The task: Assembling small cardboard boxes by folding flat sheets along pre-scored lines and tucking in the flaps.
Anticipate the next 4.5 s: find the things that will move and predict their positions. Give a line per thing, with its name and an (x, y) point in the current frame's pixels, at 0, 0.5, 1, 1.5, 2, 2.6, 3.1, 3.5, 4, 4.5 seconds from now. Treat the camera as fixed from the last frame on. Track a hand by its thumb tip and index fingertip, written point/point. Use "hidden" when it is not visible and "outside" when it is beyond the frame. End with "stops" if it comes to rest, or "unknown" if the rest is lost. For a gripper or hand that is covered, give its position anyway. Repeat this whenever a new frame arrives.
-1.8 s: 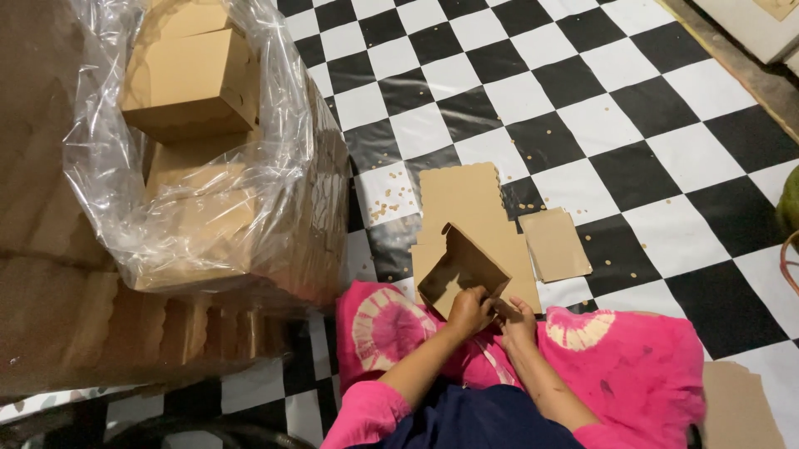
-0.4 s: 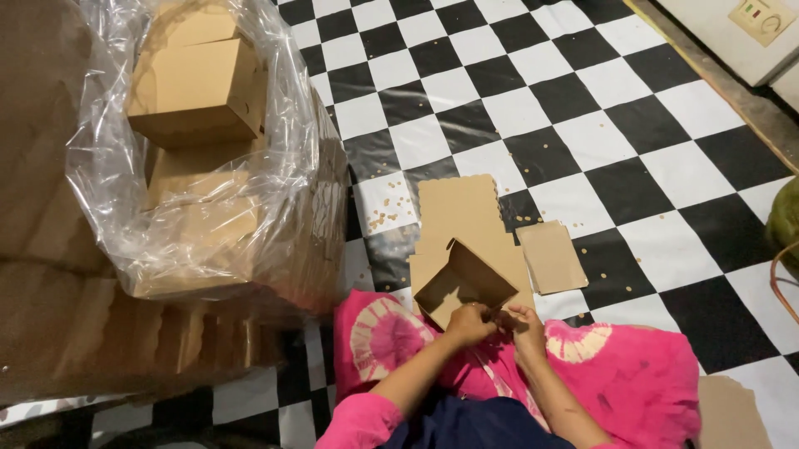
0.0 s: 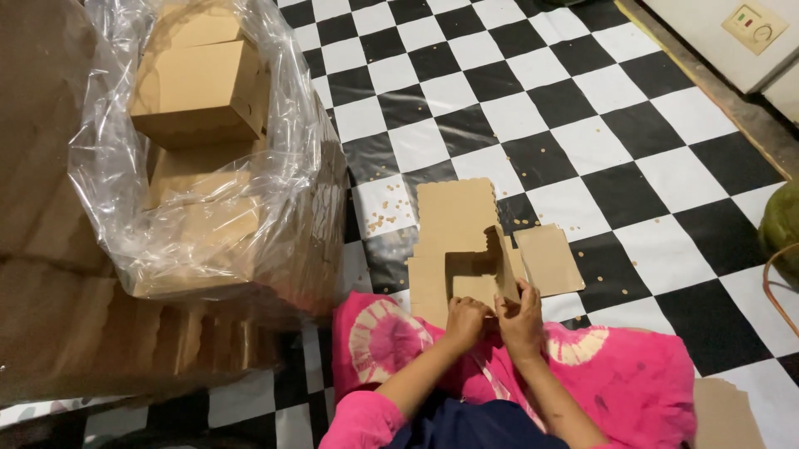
brown cardboard box with scalloped lid: (484, 274) (463, 271) (456, 274) (459, 273) (460, 271) (455, 272) (458, 272) (459, 269) (462, 272) (485, 298)
left hand: (487, 314)/(488, 315) (497, 275)/(494, 274) (492, 279)/(489, 277) (488, 280)/(488, 278) (491, 282)/(488, 281) (488, 282)/(485, 281) (491, 281)/(488, 280) (488, 272)/(486, 269) (477, 265)/(473, 265) (456, 310)/(463, 285)
right hand: (494, 298)/(517, 280) (509, 293)/(507, 276) (499, 280)/(499, 280) (493, 280)/(498, 280) (498, 284)/(501, 284) (496, 284)/(499, 279) (499, 283)/(499, 279) (493, 277)/(493, 273) (489, 286)/(498, 274) (535, 283)/(530, 260)

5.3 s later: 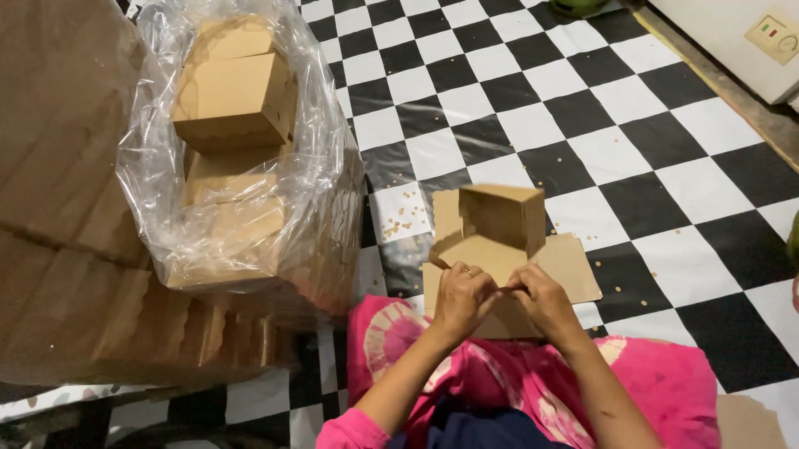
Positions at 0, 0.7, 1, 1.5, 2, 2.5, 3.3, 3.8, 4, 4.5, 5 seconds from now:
brown cardboard box with scalloped lid: (492, 242) (485, 262) (480, 259) (477, 262) (487, 257) (482, 260) (470, 267) (468, 264) (459, 261) (466, 260) (467, 262)
left hand: (499, 298)/(492, 293) (490, 306)/(488, 309) (496, 306)/(492, 309) (500, 309)/(500, 307) (501, 302)/(500, 302) (500, 304)/(499, 305) (502, 301)/(504, 300) (500, 296)/(502, 294) (494, 287)/(496, 289) (491, 291)/(486, 270) (473, 296)/(465, 269)
right hand: (510, 296)/(509, 289) (505, 303)/(505, 303) (505, 312)/(520, 296) (514, 301)/(518, 294) (512, 301)/(513, 295) (515, 298)/(521, 289) (511, 299)/(517, 287) (512, 298)/(513, 281) (514, 306)/(506, 278) (502, 306)/(505, 287) (484, 312)/(484, 298)

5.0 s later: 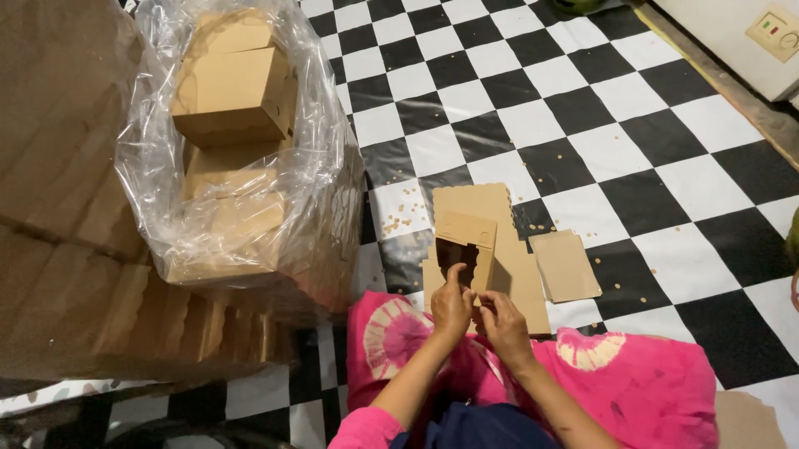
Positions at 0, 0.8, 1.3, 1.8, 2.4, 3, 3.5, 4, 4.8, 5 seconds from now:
brown cardboard box with scalloped lid: (466, 258) (491, 268) (470, 250) (481, 260) (463, 246) (456, 244) (464, 251) (455, 265) (464, 267) (484, 262)
left hand: (471, 293)/(464, 265) (483, 276)/(464, 255) (504, 260)/(507, 240) (486, 310)/(485, 274) (482, 284)/(479, 272) (482, 307)/(481, 286) (489, 314)/(490, 299) (460, 309)/(473, 305) (472, 312)/(498, 328) (497, 308)/(486, 287)
right hand: (482, 308)/(482, 294) (481, 309)/(499, 282) (502, 285)/(536, 238) (548, 241)/(554, 223) (524, 295)/(520, 275) (512, 306)/(510, 282) (535, 282)/(532, 284) (516, 299)/(515, 260) (531, 271)/(528, 274) (560, 268)/(559, 272)

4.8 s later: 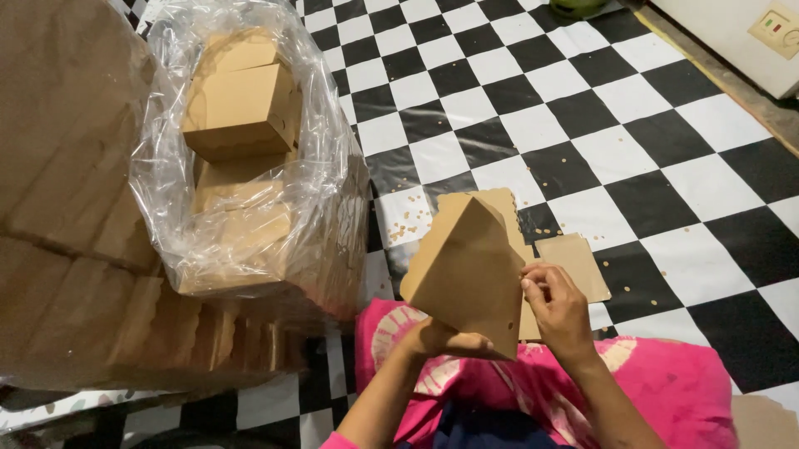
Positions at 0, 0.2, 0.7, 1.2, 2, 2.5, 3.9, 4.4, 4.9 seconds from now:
brown cardboard box with scalloped lid: (467, 274) (486, 269) (452, 274) (479, 280) (491, 278) (498, 277) (503, 281) stops
small flat cardboard liner sheet: (574, 267) (574, 267) (574, 267) (590, 237) (584, 252) (505, 288) (492, 282) (497, 280) (504, 282)
left hand: (477, 319)/(503, 335) (501, 315)/(490, 294) (489, 277)/(477, 284) (518, 287)/(513, 258) (468, 302)/(465, 289) (477, 298)/(471, 289) (470, 293)/(470, 295) (474, 305)/(468, 282) (478, 301)/(467, 280)
right hand: (534, 277)/(532, 281) (564, 274)/(564, 277) (592, 297)/(589, 295) (581, 255)/(560, 240) (606, 260)/(607, 255) (535, 284)/(546, 283) (517, 289)/(522, 294) (496, 313)/(500, 310) (490, 311)/(490, 310)

